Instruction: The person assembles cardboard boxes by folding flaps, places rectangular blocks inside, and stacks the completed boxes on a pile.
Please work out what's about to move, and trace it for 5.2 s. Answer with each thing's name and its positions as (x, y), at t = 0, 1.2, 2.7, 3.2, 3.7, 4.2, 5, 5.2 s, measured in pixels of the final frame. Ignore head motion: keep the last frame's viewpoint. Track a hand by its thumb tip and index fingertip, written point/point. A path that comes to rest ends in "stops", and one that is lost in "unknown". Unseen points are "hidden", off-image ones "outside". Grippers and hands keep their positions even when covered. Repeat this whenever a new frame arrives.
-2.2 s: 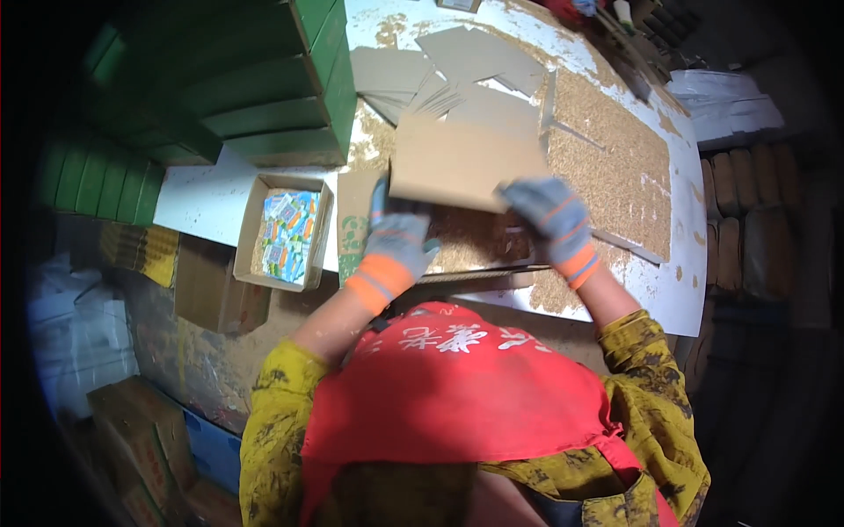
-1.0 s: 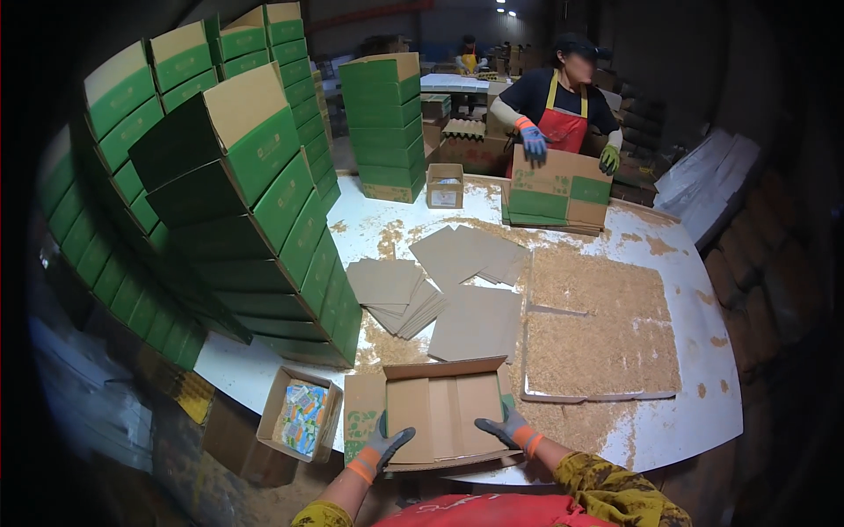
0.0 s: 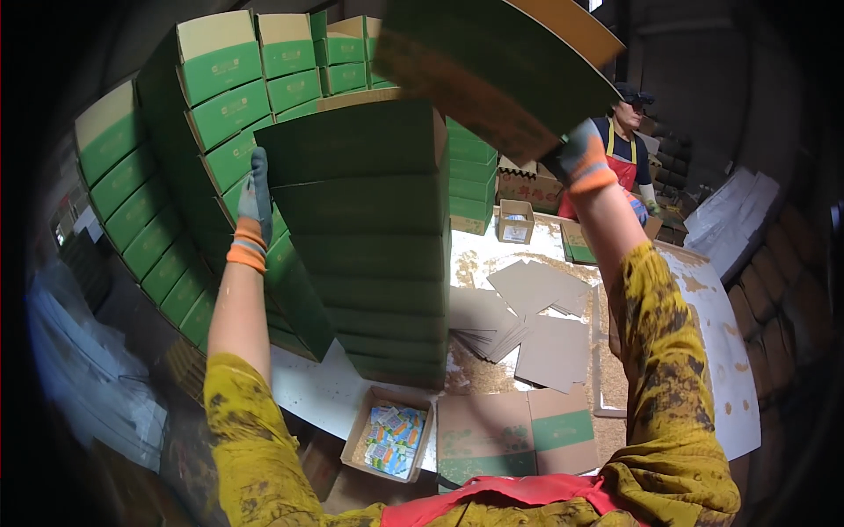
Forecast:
green and brown cardboard box: (498, 69) (353, 88) stops
green and brown cardboard box: (517, 437) (510, 434) (558, 439) (553, 419) (538, 430) (539, 432) (509, 424) (515, 432)
husk-filled white foam tray: (609, 369) (609, 369) (609, 369) (609, 369) (609, 369) (609, 369) (636, 368) (634, 380)
left hand: (250, 150)/(263, 152) (474, 435)/(435, 422) (499, 414)/(503, 413) (484, 379)/(473, 362) (512, 394)/(507, 413) (479, 403)/(462, 405) (458, 395)/(450, 388) (462, 406)/(452, 392)
right hand: (559, 96)/(538, 91) (568, 455)/(586, 447) (560, 446)/(578, 403) (599, 466)/(608, 452) (558, 444)/(565, 419) (599, 418)/(591, 397) (626, 409)/(636, 393) (627, 420)/(638, 406)

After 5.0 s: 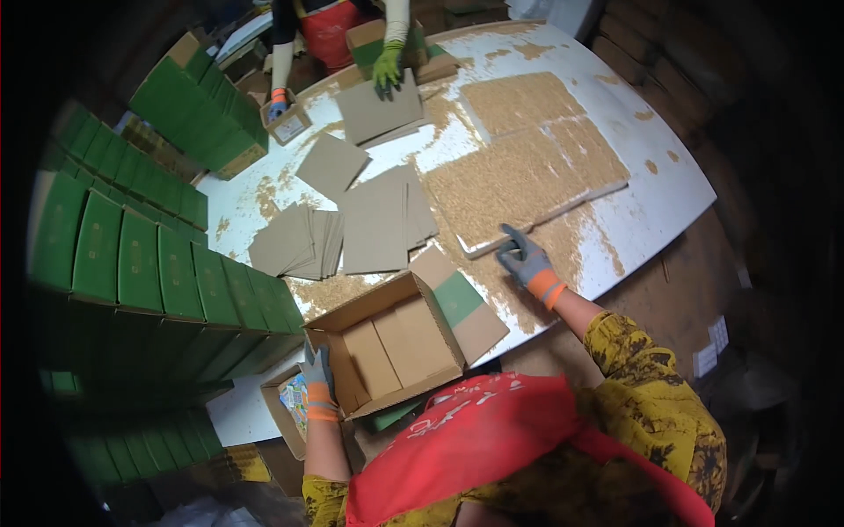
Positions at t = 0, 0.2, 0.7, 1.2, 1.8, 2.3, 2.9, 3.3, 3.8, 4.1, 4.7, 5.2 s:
green and brown cardboard box: (385, 345) (399, 347) (393, 343) (396, 351) (389, 348) (396, 363) (409, 348) (409, 348) (409, 348) (409, 348) (415, 349) (421, 334)
cardboard liner sheet: hidden hidden (379, 236) (379, 236) (379, 236) (379, 236) (392, 229) (429, 191) (480, 209) (485, 218) (403, 338) (405, 357)
husk-filled white foam tray: (494, 195) (507, 204) (528, 264) (548, 291) (487, 279) (399, 339) (418, 346) (418, 346) (418, 346) (418, 346) (418, 346) hidden
left hand: (325, 348)/(321, 341) (340, 352)/(326, 343) (339, 348)/(331, 335) (344, 348)/(333, 335) (344, 329)/(342, 321) (337, 342)/(347, 334) (314, 395)/(308, 388) (308, 419)/(303, 418) (314, 401)/(312, 403) (316, 401)/(312, 402) (330, 366)/(318, 353) (340, 354)/(354, 336)
right hand: (502, 256)/(508, 228) (521, 258)/(527, 234) (565, 300)/(571, 288) (572, 324)/(578, 303) (566, 300)/(558, 269) (424, 331)/(443, 290) (402, 217)/(425, 194) (448, 179)/(450, 175) (513, 196)/(509, 185) (526, 207)/(526, 191) (417, 378)/(392, 366) (440, 346)/(423, 339)

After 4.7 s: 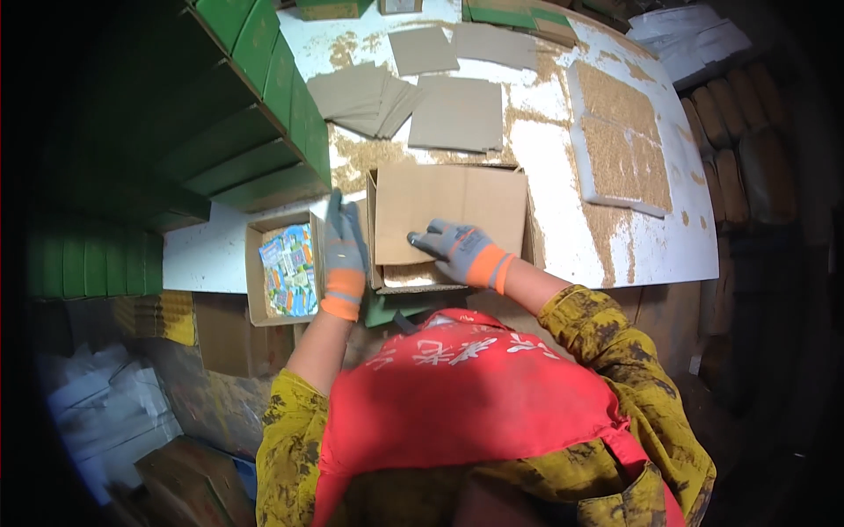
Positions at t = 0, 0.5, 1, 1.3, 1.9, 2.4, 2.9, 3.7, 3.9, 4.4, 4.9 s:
green and brown cardboard box: (446, 235) (445, 228) (439, 236) (451, 205) hidden hidden hidden hidden hidden hidden hidden
green and brown cardboard box: (389, 310) (389, 310) (389, 310) (389, 310) (389, 310) (389, 310) (389, 310) (429, 235) (447, 241) (496, 204) (476, 226)
cardboard liner sheet: (448, 215) (440, 235) (439, 236) hidden hidden hidden hidden hidden hidden hidden hidden
left hand: (358, 210)/(345, 193) (363, 208)/(380, 198) (407, 245)/(378, 227) (363, 205)/(356, 189) unknown
right hand: (442, 262)/(419, 240) (477, 240)/(461, 227) (480, 226)/(482, 217) (529, 188)/(508, 182) unknown

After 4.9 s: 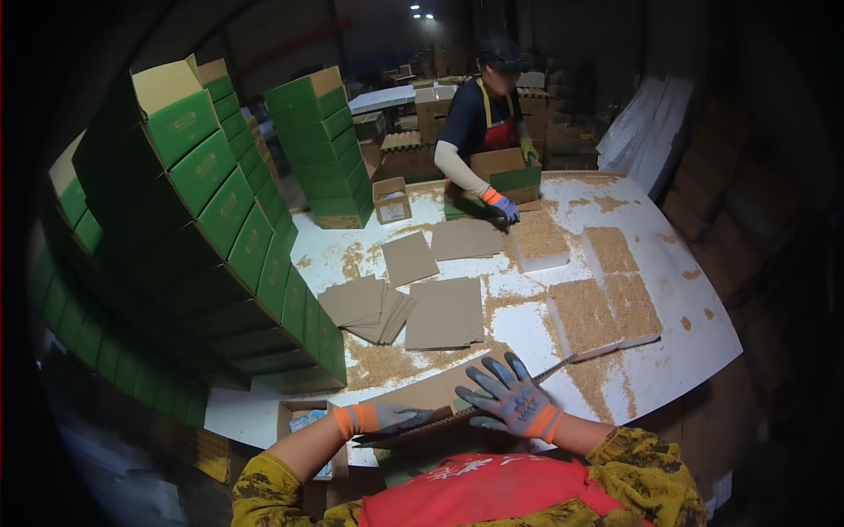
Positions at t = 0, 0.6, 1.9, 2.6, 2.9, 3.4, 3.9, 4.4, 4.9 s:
green and brown cardboard box: (455, 408) (471, 379) (489, 372) (473, 359) (451, 400) (451, 400) (446, 395) (462, 390) (431, 411)
husk-filled white foam tray: (583, 316) (583, 316) (583, 316) (583, 316) (583, 316) (591, 315) (609, 391) (616, 397) (501, 401)
left hand: (419, 418)/(428, 411) (442, 361)/(425, 353) (451, 362)/(425, 343) (396, 357)/(398, 349) (369, 378)/(390, 376) (399, 387)/(397, 387) (400, 384)/(398, 382) (407, 385)/(399, 371) (415, 375)/(423, 377)
right hand: (478, 423)/(464, 389) (506, 430)/(500, 409) (514, 372)/(520, 343) (543, 343)/(534, 336) (498, 444)/(485, 435) (582, 363)/(592, 342) (623, 426)/(633, 419) (639, 422)/(636, 411) (559, 395)/(571, 364)

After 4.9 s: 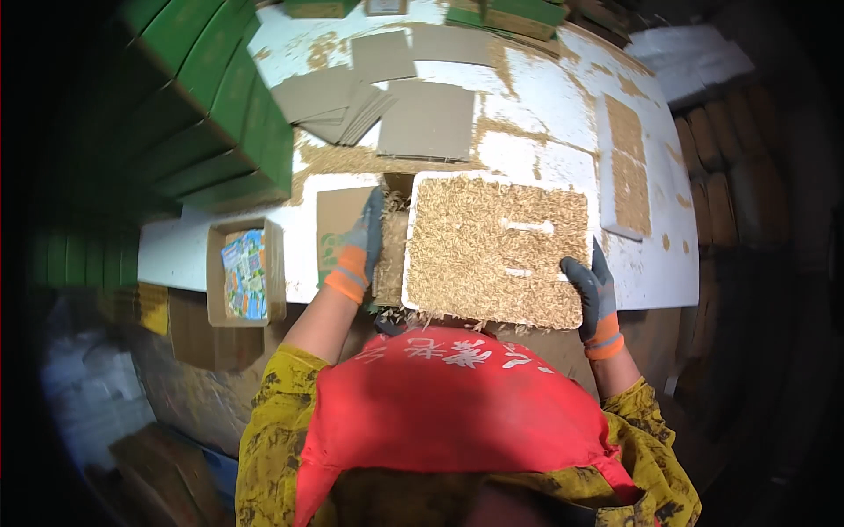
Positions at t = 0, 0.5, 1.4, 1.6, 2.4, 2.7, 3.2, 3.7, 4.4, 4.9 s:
green and brown cardboard box: (393, 244) (461, 237) (460, 242) (460, 242) (462, 245) (453, 247) (480, 46) hidden hidden hidden
cardboard liner sheet: (427, 120) (427, 120) (509, 130) (557, 132) (452, 250) (452, 250) hidden hidden hidden hidden
husk-filled white foam tray: (498, 250) (453, 243) (453, 243) (453, 243) hidden hidden hidden hidden hidden hidden
colorful leaflet: hidden hidden (237, 262) (366, 170) hidden hidden hidden hidden hidden hidden
pile of cardboard sheets: (427, 123) (427, 123) (502, 139) (537, 139) stops
left hand: (379, 192)/(386, 195) (276, 230)/(270, 225) (230, 271)/(231, 273) (343, 212)/(343, 199) (390, 254)/(382, 233) (419, 255)/(389, 237) (167, 113)/(159, 95) unknown
right hand: (568, 263)/(583, 228) (515, 249)/(527, 243) (517, 148)/(538, 144) (580, 150)/(586, 151) (536, 230)/(523, 210) (489, 244)/(494, 231) (580, 115)/(542, 93) unknown

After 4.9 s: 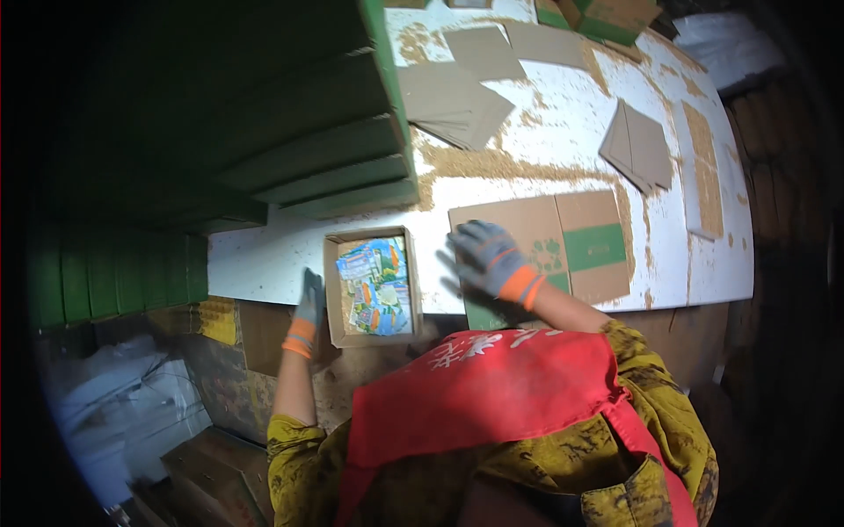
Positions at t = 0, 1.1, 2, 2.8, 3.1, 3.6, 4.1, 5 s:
green and brown cardboard box: hidden outside hidden hidden hidden (157, 189) (91, 178) (95, 179)
tall stack of green boxes: (290, 112) (218, 35) (333, 124) (220, 212) (174, 199) (125, 183) (86, 183) (59, 234)
left hand: (319, 285)/(307, 268) (89, 143)/(79, 151) (71, 286)/(82, 249) (70, 329)/(70, 291) (97, 294)/(76, 305) (84, 307)/(77, 300) (84, 290)/(75, 299) (95, 269)/(87, 275)
right hand: (463, 267)/(460, 231) (426, 93)/(421, 89) (453, 177)/(428, 177) (362, 198)/(344, 206) (331, 196)/(313, 203) (303, 189)/(303, 175) (268, 194)/(278, 180) unknown

